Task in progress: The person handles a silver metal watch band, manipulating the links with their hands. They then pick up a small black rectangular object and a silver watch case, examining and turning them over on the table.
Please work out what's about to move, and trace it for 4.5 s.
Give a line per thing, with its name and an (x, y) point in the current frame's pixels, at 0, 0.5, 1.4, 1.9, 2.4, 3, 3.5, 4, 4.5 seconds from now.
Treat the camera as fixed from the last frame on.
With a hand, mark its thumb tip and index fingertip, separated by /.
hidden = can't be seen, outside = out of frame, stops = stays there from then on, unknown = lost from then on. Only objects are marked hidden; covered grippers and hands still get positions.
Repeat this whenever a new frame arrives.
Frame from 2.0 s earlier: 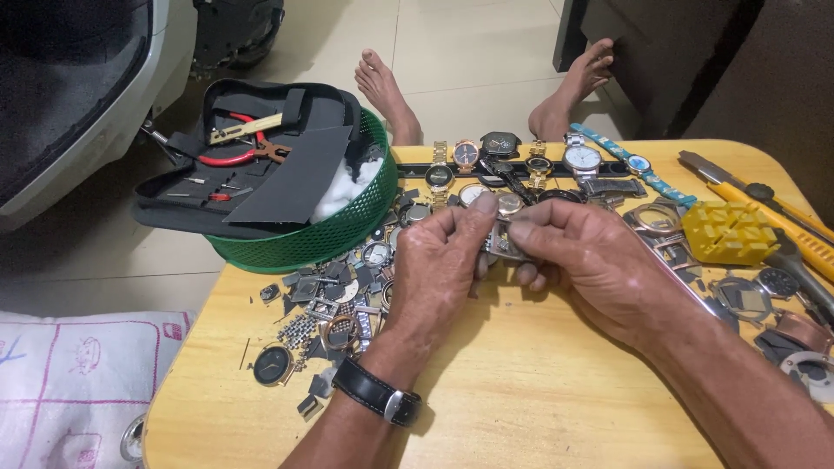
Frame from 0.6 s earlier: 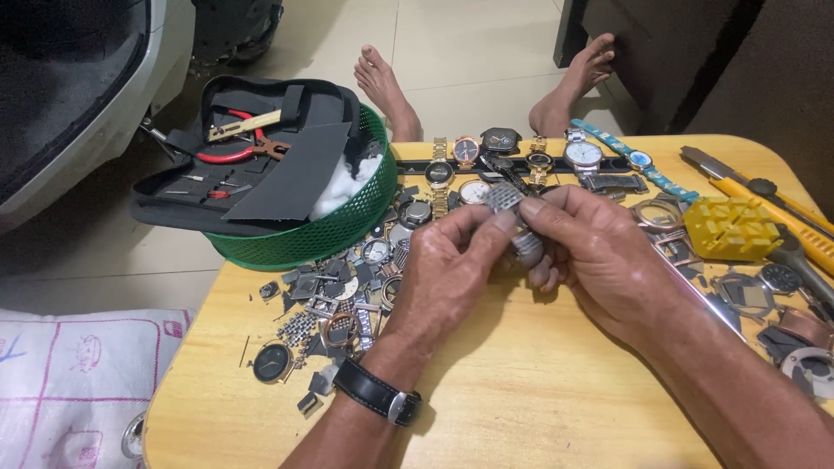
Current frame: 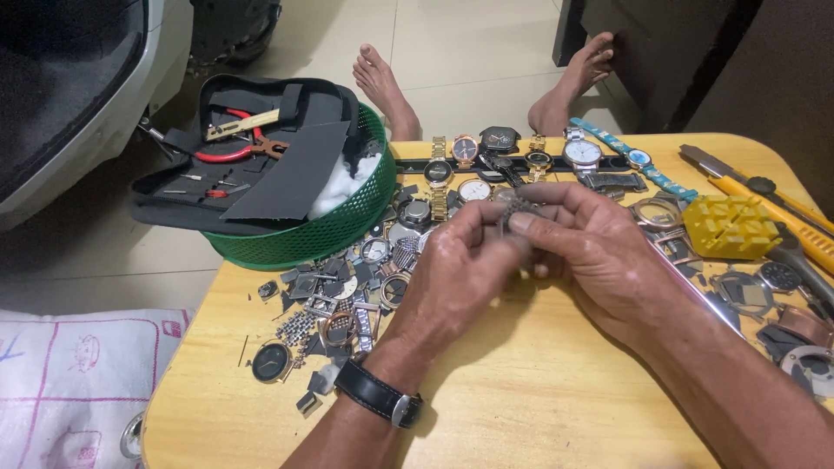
rectangular watch case with silver band links: (511, 216) (504, 226) (496, 229) (489, 227) (501, 232) (508, 232) (500, 239) (502, 237) (494, 241)
left hand: (524, 243)/(524, 220) (492, 233)/(483, 191) (483, 221)/(484, 207) (474, 220)/(471, 202) (492, 220)/(493, 206) (490, 221)/(496, 208) (483, 226)/(489, 211) (479, 225)/(484, 212) (476, 227)/(480, 212)
right hand: (527, 227)/(516, 193) (520, 231)/(515, 224) (538, 207)/(519, 187) (514, 233)/(511, 209) (526, 225)/(524, 227) (522, 240)/(524, 232) (525, 234)/(519, 241) (508, 260)/(507, 236) (504, 269)/(503, 245)

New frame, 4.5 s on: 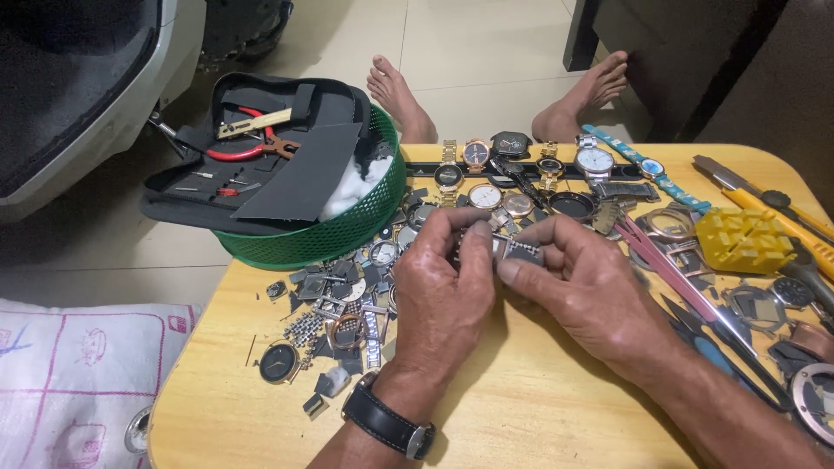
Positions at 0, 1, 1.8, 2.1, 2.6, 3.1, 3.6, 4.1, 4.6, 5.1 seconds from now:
rectangular watch case with silver band links: (502, 249) (524, 226) (537, 223) (531, 222) (529, 224) (529, 224) (547, 209) (546, 210) (544, 211) (535, 218)
loose white watch dial: hidden (524, 268) (524, 268) (524, 268) (524, 268) (524, 268) (524, 268) (519, 257) (501, 257) (483, 255)
rose gold watch with grey round face and link band: hidden hidden hidden (474, 264) (473, 258) (475, 262) (455, 265) (433, 268) (409, 272) (412, 263)
left hand: (484, 235)/(488, 220) (484, 274)/(460, 226) (540, 316)/(485, 249) (495, 299)/(441, 248) (522, 308)/(536, 303) (441, 248)/(433, 223) (545, 317)/(510, 247) (503, 273)/(496, 275) (547, 297)/(536, 279) (527, 233)/(507, 197)
right hand: (511, 276)/(510, 252) (553, 225)/(549, 226) (565, 216)/(562, 222) (554, 227)/(552, 218) (552, 225)/(550, 217) (552, 225)/(550, 220) (574, 213)/(575, 205) (574, 213)/(574, 207) (571, 214)/(569, 210) (566, 218)/(555, 218)

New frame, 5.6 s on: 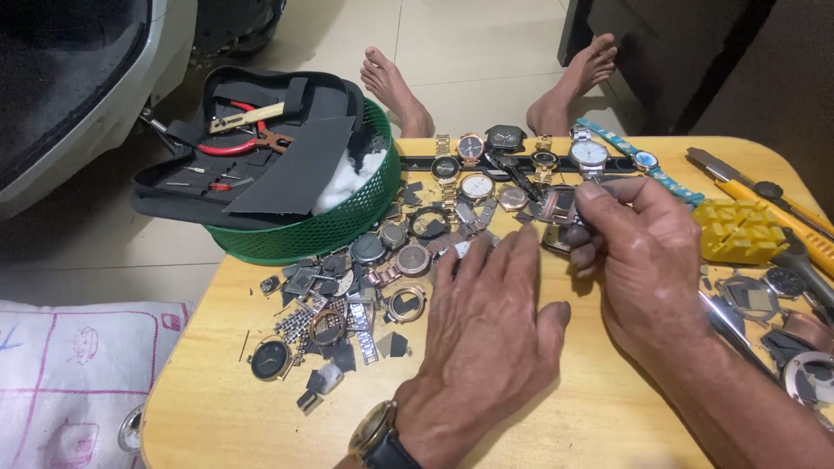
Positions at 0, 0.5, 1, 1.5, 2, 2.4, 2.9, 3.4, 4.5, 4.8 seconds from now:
rectangular watch case with silver band links: (560, 207) (544, 215) (506, 236) (510, 247) (508, 248) (507, 249) (505, 247) (507, 240) (507, 242) (496, 250)
left hand: (557, 310)/(529, 234) (515, 210)/(472, 173) (507, 241)/(497, 203) (513, 298)/(480, 252) (491, 301)/(448, 255) (499, 294)/(471, 255) (489, 306)/(464, 273) (492, 303)/(462, 268) (482, 234)/(479, 202) (506, 240)/(511, 221)
right hand: (589, 194)/(589, 197) (577, 198)/(569, 206) (532, 247)/(522, 220) (532, 236)/(526, 227) (528, 234)/(526, 230) (529, 234)/(527, 230) (527, 233)/(523, 228) (530, 236)/(525, 222) (532, 242)/(525, 221) (528, 241)/(516, 232)

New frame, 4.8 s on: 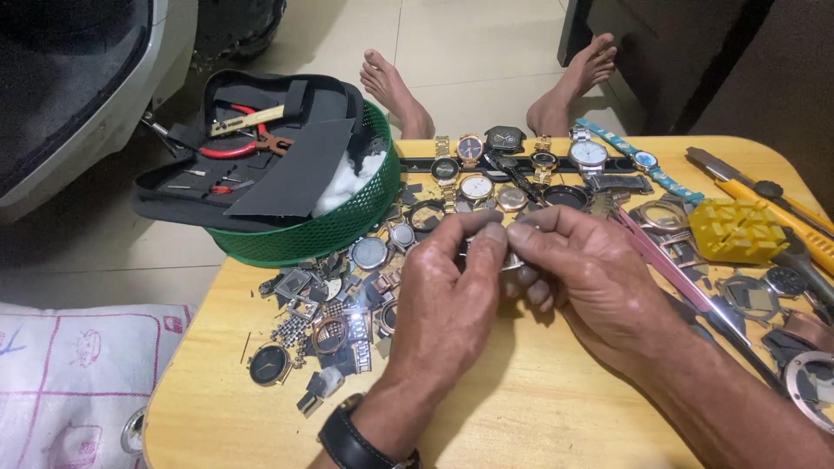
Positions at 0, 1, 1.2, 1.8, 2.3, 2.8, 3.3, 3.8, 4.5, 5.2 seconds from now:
rectangular watch case with silver band links: (493, 250) (489, 253) (488, 254) (490, 253) (489, 255) (489, 259) (492, 262) (491, 261) (491, 252) (472, 239)
silver rounded square watch case: hidden hidden hidden (532, 232) (524, 257) (534, 259) stops
small black sandpaper piece: hidden hidden hidden hidden hidden (561, 201) hidden hidden (573, 202) (549, 236)
black round watch bezel: (564, 198) (529, 203) (522, 207) (485, 212) stops
left hand: (502, 240)/(507, 221) (480, 248)/(496, 223) (478, 247)/(494, 222) (480, 248)/(496, 224) (497, 253)/(502, 228) (508, 255)/(506, 233) (513, 257)/(510, 235) (513, 256)/(510, 233) (505, 263)/(496, 217) (472, 238)/(465, 200)
right hand: (524, 240)/(512, 231) (531, 246)/(520, 229) (540, 242)/(528, 214) (546, 247)/(540, 210) (535, 247)/(527, 212) (593, 196)/(579, 184) (568, 205)/(568, 203) (559, 231)/(563, 235) (567, 208)/(560, 174) (539, 254)/(534, 232)

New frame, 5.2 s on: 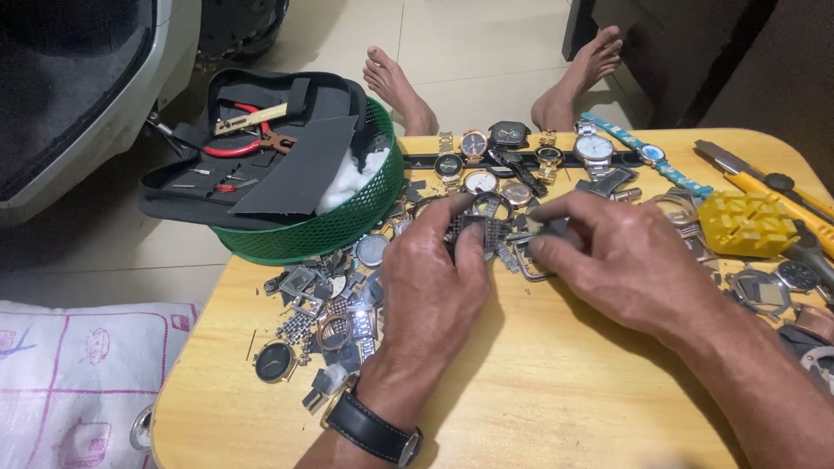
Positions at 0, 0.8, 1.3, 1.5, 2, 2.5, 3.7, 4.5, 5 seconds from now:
rectangular watch case with silver band links: (474, 234) (462, 235) (454, 235) stops
silver rounded square watch case: (534, 257) (534, 246) (529, 236) (532, 251) (533, 249) (512, 246) (526, 244) stops
small black sandpaper piece: (553, 232) (560, 240) (555, 209) (582, 187) (531, 220) (534, 218) (525, 221) (550, 229) (530, 242)
left hand: (474, 234)/(467, 196) (528, 251)/(518, 221) (522, 242)/(535, 239) (525, 252)/(522, 198) (534, 250)/(545, 252) (524, 239)/(514, 217) (526, 246)/(532, 245) (525, 246)/(521, 216) (515, 240)/(516, 206)
right hand: (542, 250)/(537, 228) (546, 255)/(574, 253) (554, 207)/(560, 219) (570, 203)/(559, 179) (549, 219)/(525, 202) (553, 232)/(538, 228) (541, 232)/(537, 232) (565, 232)/(565, 217) (550, 240)/(530, 201)

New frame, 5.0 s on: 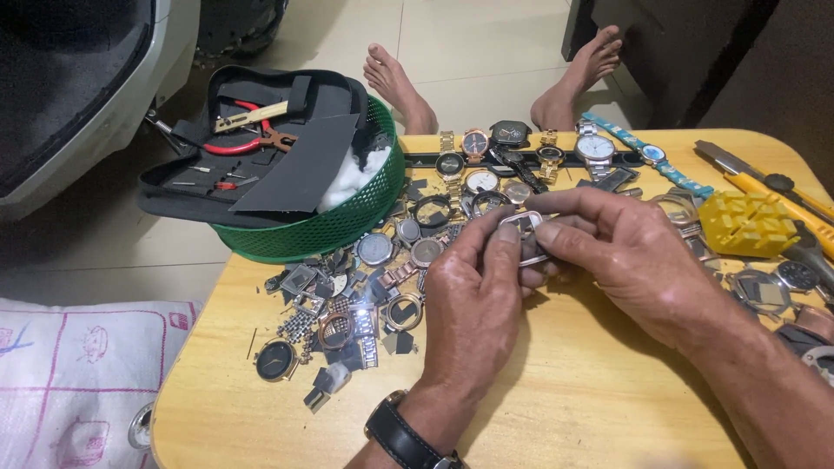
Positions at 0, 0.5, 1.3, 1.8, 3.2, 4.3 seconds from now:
silver rounded square watch case: (525, 240) (531, 245) (541, 248) (530, 247) (538, 243) (544, 252)
left hand: (517, 241)/(517, 207) (514, 243)/(526, 221) (523, 251)/(532, 224) (516, 251)/(522, 217) (520, 253)/(529, 233) (525, 252)/(514, 223)
right hand: (551, 241)/(532, 202) (557, 233)/(540, 223) (559, 233)/(546, 227) (549, 253)/(528, 221) (563, 226)/(554, 233) (563, 235)/(545, 226)

